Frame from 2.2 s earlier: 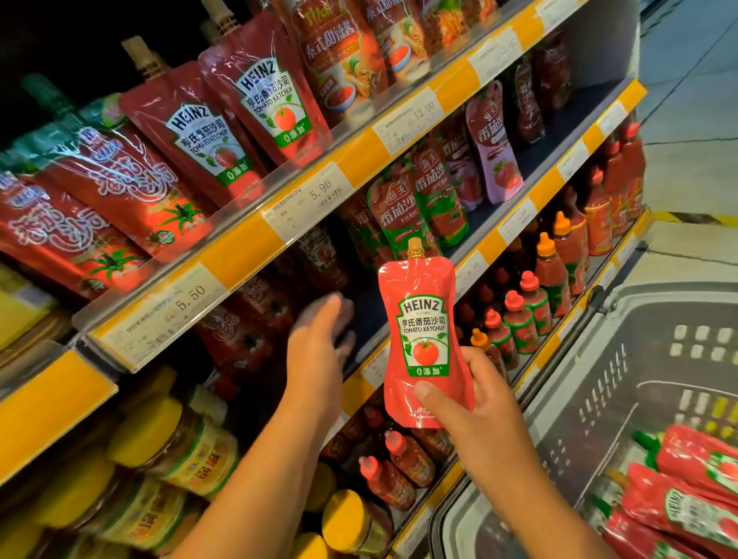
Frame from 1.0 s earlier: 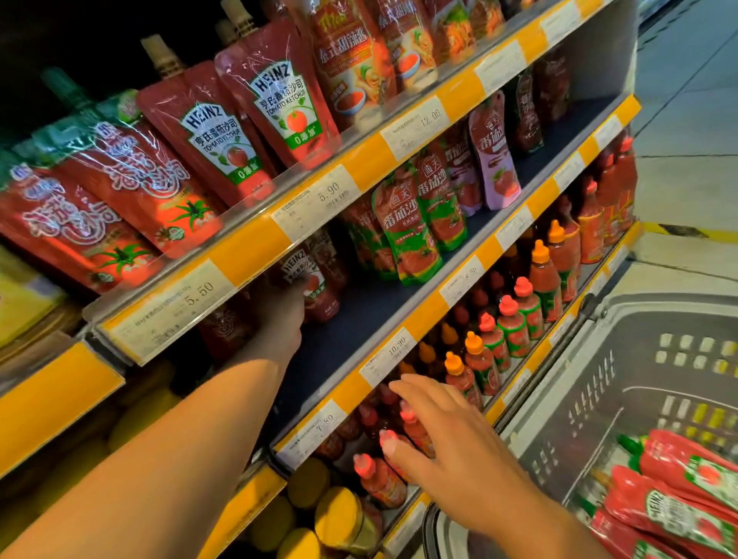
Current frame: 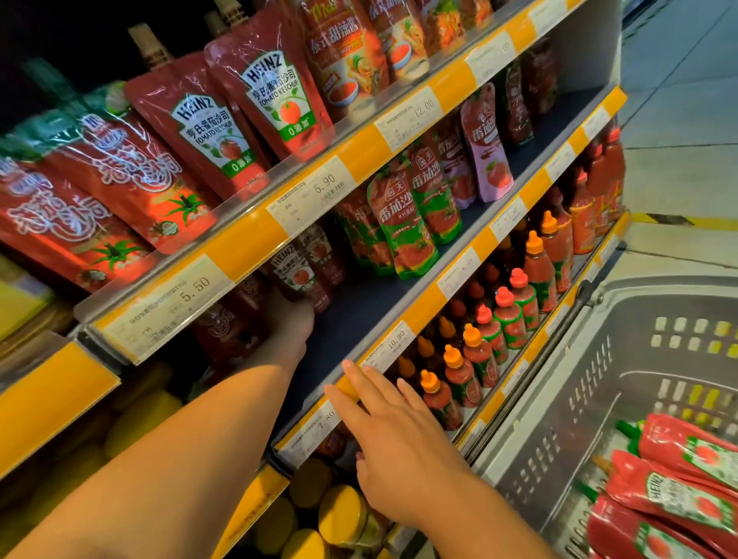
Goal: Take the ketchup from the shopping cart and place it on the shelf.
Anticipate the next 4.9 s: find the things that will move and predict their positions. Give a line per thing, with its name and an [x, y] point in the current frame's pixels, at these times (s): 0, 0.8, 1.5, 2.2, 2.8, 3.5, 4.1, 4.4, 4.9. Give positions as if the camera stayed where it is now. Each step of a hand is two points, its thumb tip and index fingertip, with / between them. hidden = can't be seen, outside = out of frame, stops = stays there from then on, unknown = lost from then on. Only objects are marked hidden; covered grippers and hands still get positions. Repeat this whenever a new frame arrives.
red Heinz ketchup pouch: [643, 537] [643, 537] [643, 537] outside [621, 512] [579, 429] [572, 429] [567, 424] [547, 410]
red Heinz ketchup pouch: [676, 498] [676, 498] [676, 498] [676, 498] [676, 498] [676, 498] [676, 498] [676, 498] [659, 492]
left hand: [310, 290]/[282, 278] [592, 421]/[533, 344] [581, 425]/[525, 386] [582, 426]/[518, 374] [586, 440]/[544, 373] [601, 480]/[577, 419] [591, 470]/[574, 417] [595, 463]/[573, 414] [569, 442]/[553, 404]
right hand: [363, 447]/[325, 373] [673, 412]/[657, 397] outside outside [671, 506]/[666, 479] [564, 355]/[570, 338] [695, 438]/[695, 450] [710, 519]/outside [701, 541]/[727, 503]

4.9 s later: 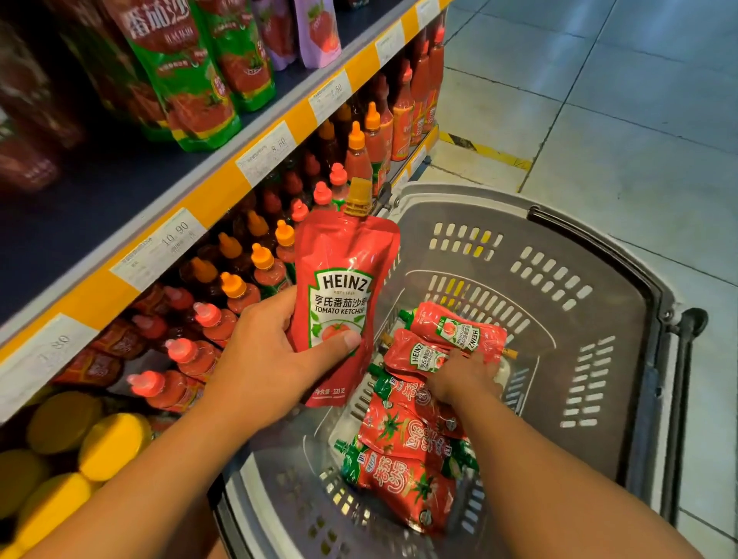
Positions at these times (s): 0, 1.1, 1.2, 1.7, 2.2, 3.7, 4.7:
red Heinz ketchup pouch: [340, 305] [338, 304] [341, 304] [344, 305] [275, 266] [37, 86] [1, 57]
red Heinz ketchup pouch: [420, 357] [402, 406] [407, 405] [465, 331] [390, 227] [252, 199] [197, 191]
left hand: [358, 334]/[349, 299] [354, 329]/[346, 293] [360, 330]/[349, 294] [355, 320]/[351, 289] [285, 272]/[293, 261] [69, 146]/[13, 109] [218, 250]/[198, 192]
right hand: [438, 381]/[456, 354] [416, 432]/[425, 416] [407, 429]/[424, 424] [466, 353]/[465, 338] [394, 253]/[376, 232] [243, 223]/[242, 198] [201, 198]/[187, 185]

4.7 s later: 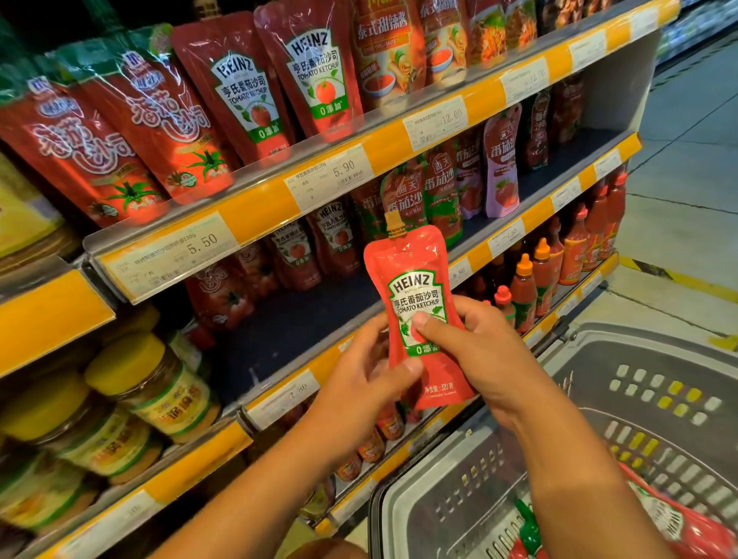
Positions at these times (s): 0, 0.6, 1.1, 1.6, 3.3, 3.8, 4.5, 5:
red Heinz ketchup pouch: [420, 316] [324, 294] [290, 270] [292, 262] hidden hidden [287, 262] [287, 262]
red Heinz ketchup pouch: [669, 519] [669, 519] [669, 519] [669, 519] [669, 519] [648, 468] [598, 377] [452, 372]
left hand: [422, 354]/[415, 313] [333, 303]/[323, 290] [298, 271]/[259, 263] [304, 274]/[281, 260] [515, 432]/[473, 421] [515, 431]/[478, 417] [504, 416]/[491, 381] [454, 396]/[446, 356]
right hand: [416, 317]/[408, 307] [408, 342]/[408, 330] [401, 410]/[404, 381] [402, 408]/[406, 378] [658, 543]/[661, 543] [691, 528]/[698, 531] [621, 313]/[633, 324] [451, 287]/[457, 306]

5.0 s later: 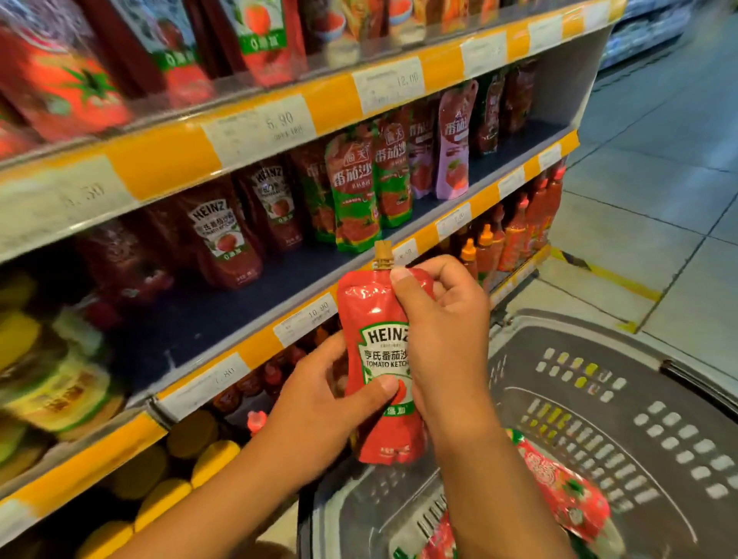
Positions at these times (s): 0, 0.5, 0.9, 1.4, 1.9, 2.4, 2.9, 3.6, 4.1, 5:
red Heinz ketchup pouch: [387, 363] [223, 290] [264, 230] [284, 214] [286, 212] [290, 225] stops
left hand: [391, 383]/[386, 341] [236, 298]/[226, 282] [272, 228]/[249, 223] [288, 216]/[263, 204] [287, 245]/[268, 237] [276, 257]/[259, 235] [386, 390]/[381, 357] [415, 458]/[378, 452] [407, 460]/[371, 446] [405, 456]/[370, 452]
right hand: [394, 268]/[400, 289] [327, 358]/[304, 293] [314, 368]/[304, 288] [314, 362]/[302, 285] [315, 361]/[303, 286] [314, 360]/[302, 286] [384, 312]/[369, 282] [511, 507]/[516, 519] outside outside

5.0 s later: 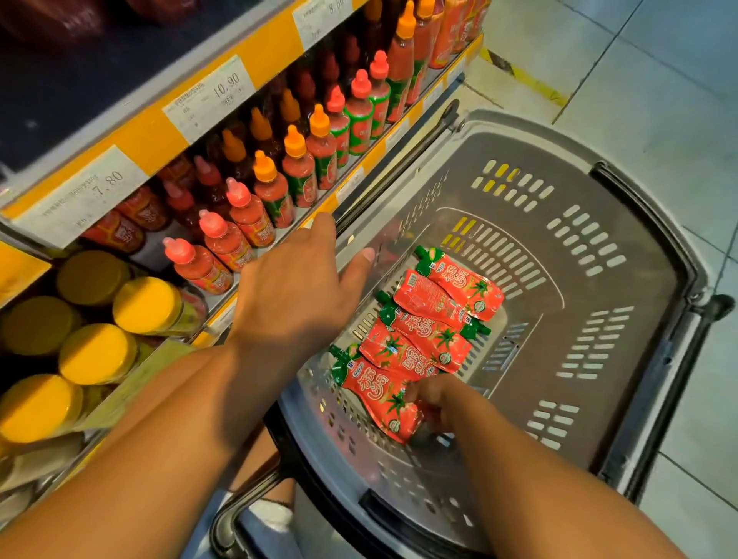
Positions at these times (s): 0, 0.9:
green-topped McCormick ketchup pouch: [378, 392] [425, 307]
left hand: [371, 243]/[331, 246] [354, 247]/[343, 216]
right hand: [411, 410]/[416, 412] [416, 317]/[427, 324]

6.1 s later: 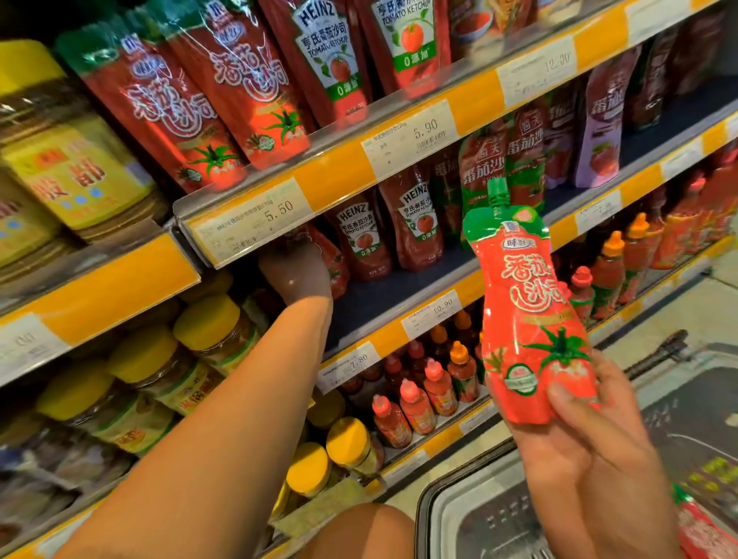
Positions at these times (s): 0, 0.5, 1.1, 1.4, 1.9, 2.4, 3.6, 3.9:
green-topped McCormick ketchup pouch: [530, 311] [495, 309] [436, 334] [355, 323] [327, 324] [299, 274] stops
left hand: [303, 247]/[276, 245] [307, 256]/[276, 246] [443, 350]/[419, 305] [361, 326]/[342, 293] [333, 318]/[317, 305] [302, 263]/[273, 262] [449, 407]/[434, 350] [571, 466]/[539, 386]
right hand: [549, 387]/[560, 333] [508, 407]/[519, 333] [441, 436]/[458, 352] [398, 417]/[415, 363] [394, 380]/[374, 301] [401, 387]/[383, 308] [454, 341]/[441, 282] [597, 349]/[579, 337]

